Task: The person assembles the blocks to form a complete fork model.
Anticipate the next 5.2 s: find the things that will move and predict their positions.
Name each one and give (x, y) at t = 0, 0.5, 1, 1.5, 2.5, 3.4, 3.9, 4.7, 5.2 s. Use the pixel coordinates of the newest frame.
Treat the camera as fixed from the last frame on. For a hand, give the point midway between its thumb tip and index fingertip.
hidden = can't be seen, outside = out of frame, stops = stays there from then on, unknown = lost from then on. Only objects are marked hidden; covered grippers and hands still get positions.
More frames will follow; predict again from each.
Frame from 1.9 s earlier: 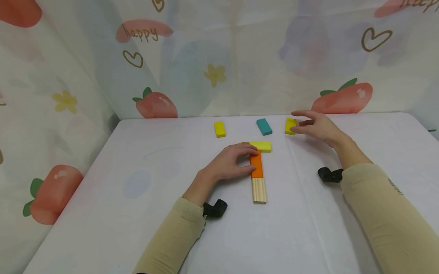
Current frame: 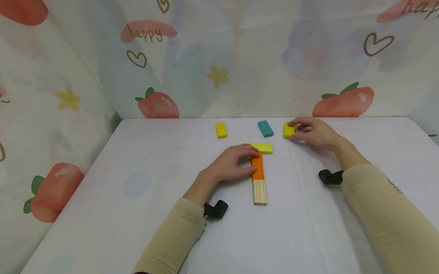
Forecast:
small yellow block: (289, 130) (284, 131) (279, 133) (275, 134) (272, 135) stops
right hand: (296, 131) (291, 132) (287, 134) (282, 135) (280, 136) stops

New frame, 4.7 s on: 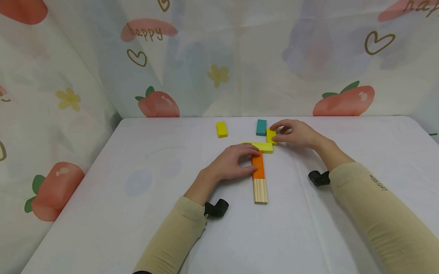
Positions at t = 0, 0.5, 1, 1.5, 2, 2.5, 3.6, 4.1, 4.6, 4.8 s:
right hand: (279, 135) (279, 135) (279, 134) (277, 127) (273, 125) (269, 126) (267, 129) (265, 129) stops

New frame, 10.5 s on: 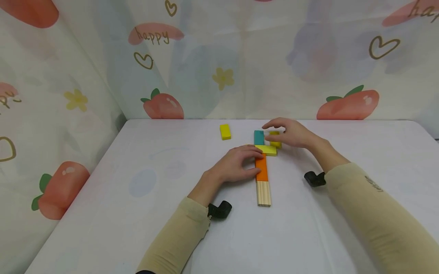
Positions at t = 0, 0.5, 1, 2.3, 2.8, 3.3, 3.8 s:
left hand: (269, 164) (268, 162) (263, 158) (249, 148) (247, 146) (245, 141) (240, 133)
right hand: (271, 134) (273, 138) (271, 144) (267, 149) stops

